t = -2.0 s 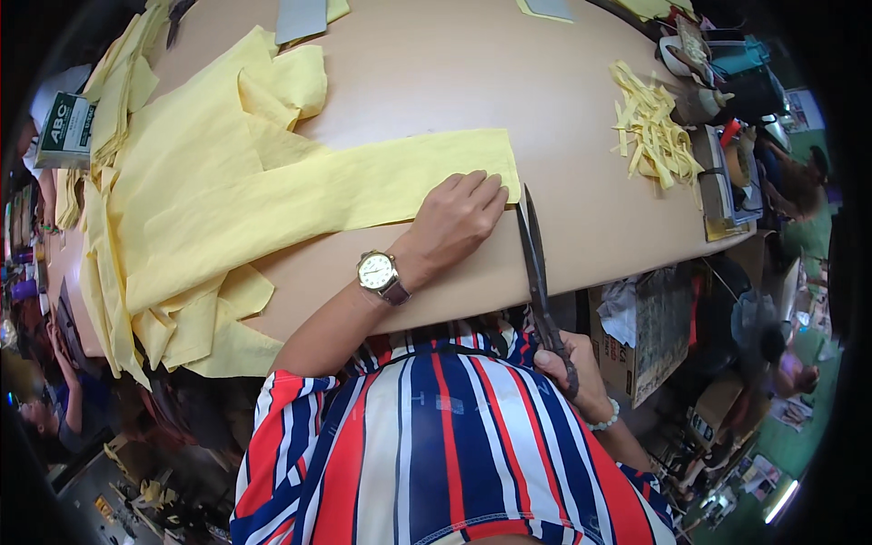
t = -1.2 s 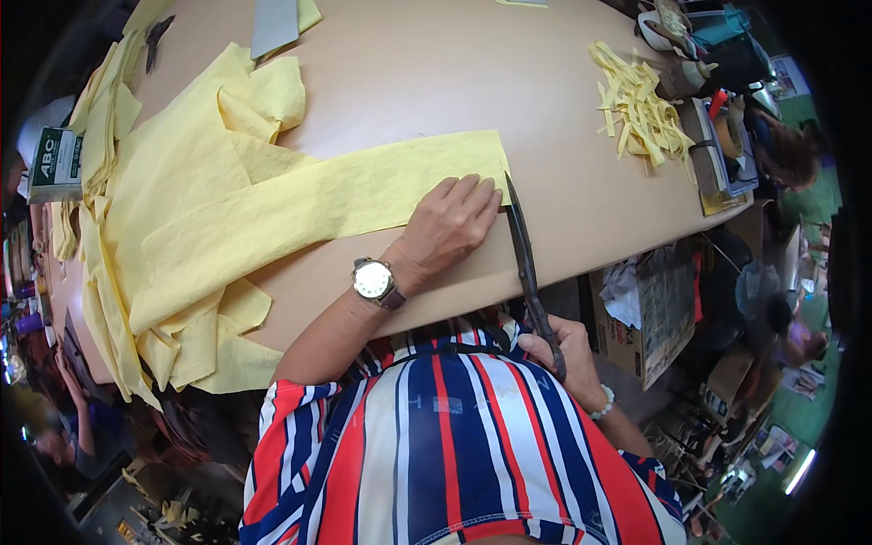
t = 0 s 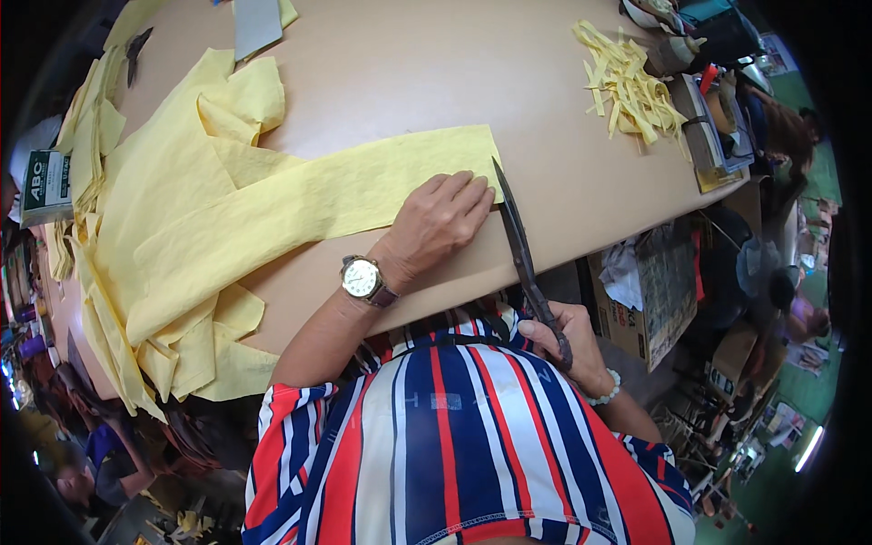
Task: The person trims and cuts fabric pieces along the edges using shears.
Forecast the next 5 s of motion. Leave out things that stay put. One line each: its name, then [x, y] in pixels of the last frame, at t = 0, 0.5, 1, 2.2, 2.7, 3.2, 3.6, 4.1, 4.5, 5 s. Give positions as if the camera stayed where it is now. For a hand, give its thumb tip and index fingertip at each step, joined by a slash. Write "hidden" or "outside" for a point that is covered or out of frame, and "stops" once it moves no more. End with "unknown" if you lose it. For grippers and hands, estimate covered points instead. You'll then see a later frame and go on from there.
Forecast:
large black shears: [525, 267] [524, 271] [521, 262] [518, 263] [512, 244] [508, 239] [543, 199] [612, 152] [561, 77] [563, 97]
large yellow fabric piece with U-shaped cutout: [300, 206] [300, 206] [300, 206] [256, 216] [253, 217] [249, 217] [234, 229] [269, 225] [263, 230] [253, 229]
left hand: [473, 211]/[484, 190] [471, 213]/[487, 194] [475, 218]/[488, 199] [454, 178]/[475, 159] [455, 188]/[478, 170] [452, 188]/[476, 170] [393, 177]/[414, 171] [475, 191]/[486, 195] [214, 222]/[187, 207] [169, 284]/[158, 290]
right hand: [519, 323]/[526, 334] [516, 329]/[527, 343] [512, 316]/[525, 332] [508, 340]/[529, 343] [494, 329]/[517, 319] [486, 318]/[512, 316] [533, 268]/[558, 272] [598, 207]/[625, 216] [548, 131]/[555, 112] [470, 159]/[477, 149]

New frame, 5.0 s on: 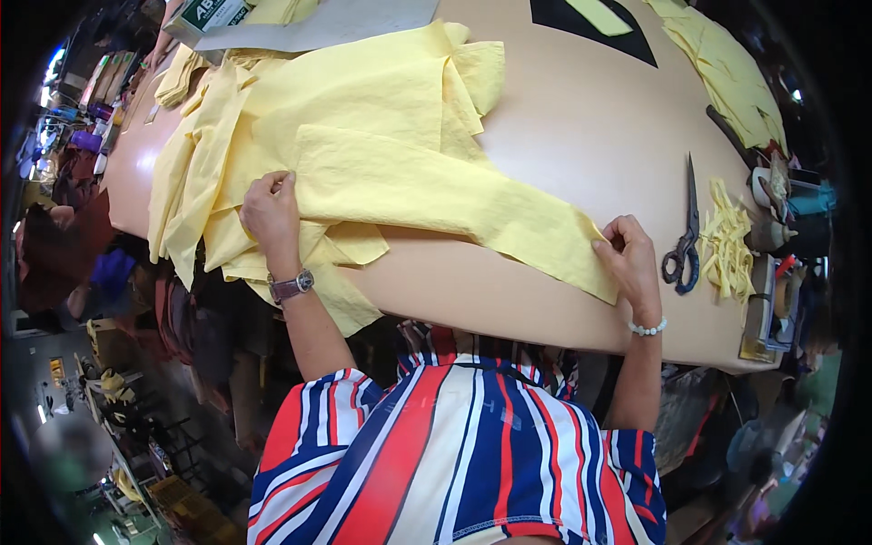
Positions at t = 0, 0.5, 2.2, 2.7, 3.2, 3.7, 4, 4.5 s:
large black shears: [688, 234] [688, 234] [658, 308] [604, 409] [604, 396] stops
large yellow fabric piece with U-shaped cutout: [416, 188] [316, 253] [468, 117] [480, 123] stops
right hand: [601, 242]/[609, 238] [513, 321]/[516, 302] [639, 347]/[642, 343] [571, 471]/[582, 466] [568, 457]/[584, 456] [568, 458]/[583, 455] [562, 459]/[580, 457] [563, 461]/[580, 464]

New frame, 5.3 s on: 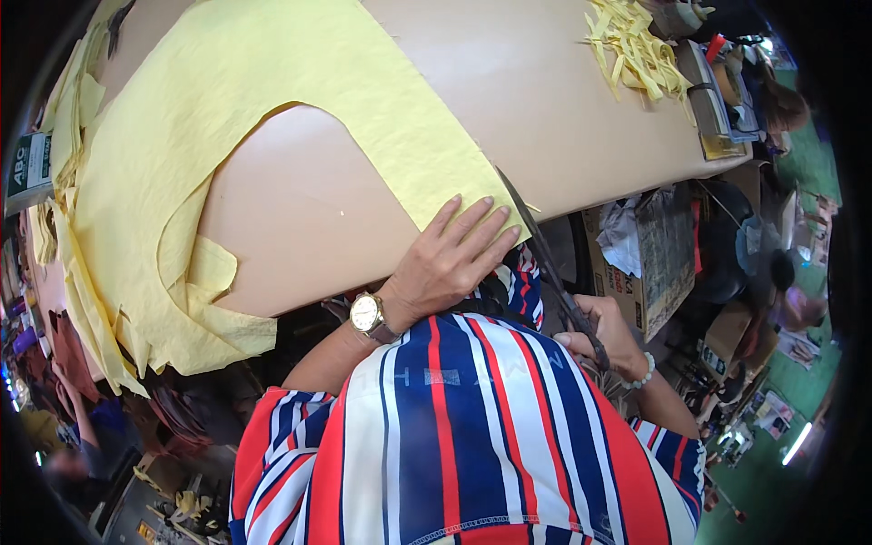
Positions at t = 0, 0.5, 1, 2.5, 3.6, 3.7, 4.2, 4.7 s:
large black shears: [549, 270] [551, 273] [545, 262] [532, 239] [527, 232] [521, 225] [515, 211] [519, 217]
left hand: [487, 256]/[518, 227] [487, 258]/[518, 229] [491, 260]/[519, 232] [492, 268]/[517, 244] [492, 273]/[519, 248] [493, 275]/[519, 251] stops
right hand: [553, 340]/[580, 337] [552, 340]/[578, 340] [545, 329]/[565, 330] [533, 306]/[554, 308] [534, 298]/[551, 301] [527, 288]/[542, 293] [517, 273]/[533, 279] [521, 279]/[540, 285]

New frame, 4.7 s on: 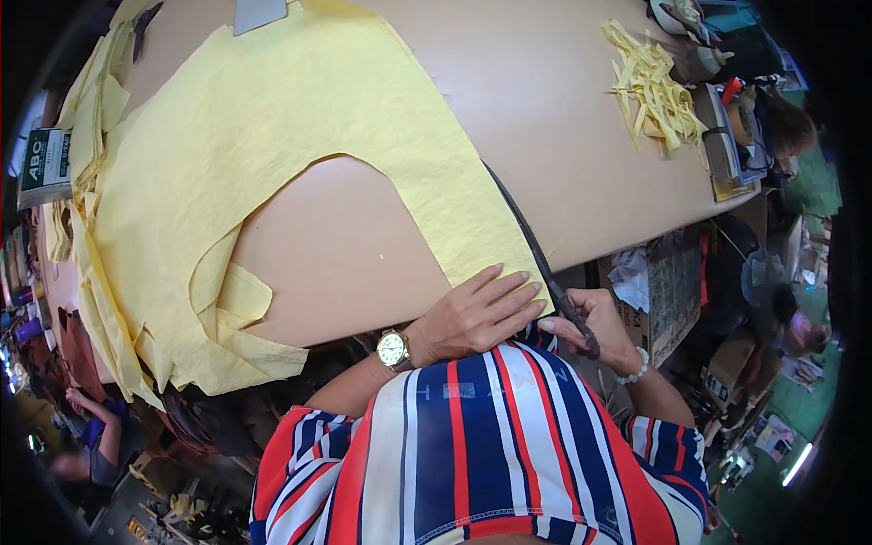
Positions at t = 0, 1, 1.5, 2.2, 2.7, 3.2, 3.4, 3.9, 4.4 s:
large black shears: [541, 264] [537, 255] [532, 257] [522, 242] [521, 247] [523, 248] [521, 242] [517, 228] [519, 238]
large yellow fabric piece with U-shaped cutout: [278, 119] [275, 123] [270, 132] [265, 140] [261, 146] [261, 148] [259, 152] [257, 161] [258, 167]
left hand: [517, 323]/[539, 302] [510, 328]/[521, 284] [473, 207]/[466, 198] [484, 224]/[475, 213] [480, 225]/[472, 215] [476, 223]/[467, 213] [477, 228]/[469, 219] [482, 244]/[477, 237] [483, 251]/[476, 243]
right hand: [540, 323]/[556, 327] [534, 315]/[549, 318] [533, 323]/[551, 325] [522, 308]/[537, 309] [520, 311]/[536, 312] [520, 314]/[542, 317] [516, 311]/[531, 311] [522, 294]/[528, 297] [523, 302]/[529, 304]

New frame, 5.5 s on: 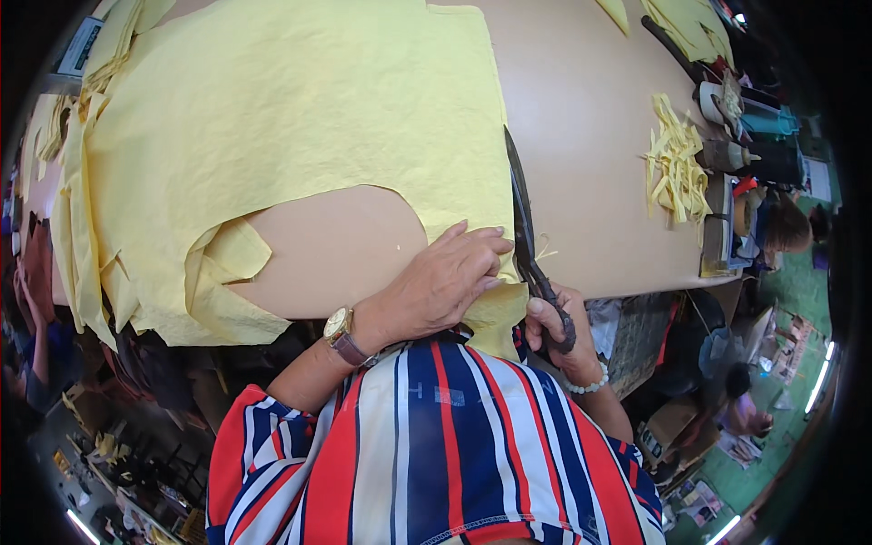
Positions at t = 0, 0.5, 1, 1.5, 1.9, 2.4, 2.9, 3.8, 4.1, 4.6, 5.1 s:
large black shears: [526, 248] [525, 251] [519, 242] [518, 234] [517, 224] [515, 216] [516, 203] [517, 192] [516, 193] [517, 174] [539, 195]
large yellow fabric piece with U-shaped cutout: [302, 125] [307, 122] [302, 111] [301, 106] [299, 102] [301, 102] [301, 106] [300, 107] [297, 109] [286, 115] [338, 108]
left hand: [492, 280]/[488, 272] [490, 281]/[487, 273] [483, 287]/[483, 280] [477, 293]/[477, 286] [473, 296]/[473, 289] [470, 300]/[466, 293] [468, 304]/[467, 296] [469, 310]/[461, 301] [468, 308]/[460, 300] [455, 302]/[448, 289] [493, 36]/[493, 30]
right hand: [524, 299]/[528, 312] [517, 305]/[522, 313] [510, 300]/[512, 308] [506, 288]/[508, 301] [505, 275]/[507, 293] [504, 262]/[502, 281] [506, 247]/[510, 269] [507, 226]/[513, 259] [502, 231]/[512, 259] [513, 216]/[518, 242] [551, 295]/[541, 301]

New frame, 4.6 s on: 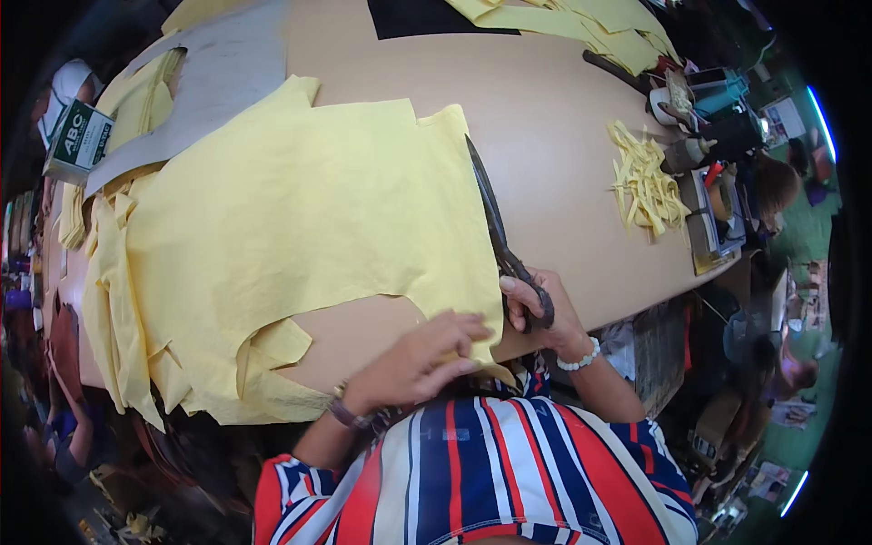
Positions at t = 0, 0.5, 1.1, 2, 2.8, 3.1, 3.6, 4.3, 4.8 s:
large black shears: [499, 243] [518, 258] [526, 263] [518, 264] [516, 260] [516, 253] [511, 258] [508, 231] [506, 236]
large yellow fabric piece with U-shaped cutout: [302, 229] [344, 225] [361, 235] [357, 236] [355, 238] [358, 241] [362, 243] [363, 250] hidden
left hand: [466, 361]/[457, 351] [447, 141]/[448, 132] [469, 141]/[482, 121] [457, 142]/[474, 120] [457, 151]/[476, 129] [458, 163]/[479, 141] [458, 167]/[480, 145] [462, 185]/[489, 158] unknown
right hand: [501, 279]/[512, 300] [543, 337]/[539, 344] [547, 343]/[535, 338] [528, 344]/[526, 337] [528, 346]/[526, 332] [526, 339]/[525, 326] [512, 341]/[522, 333] [502, 328]/[514, 307] [495, 327]/[512, 307]

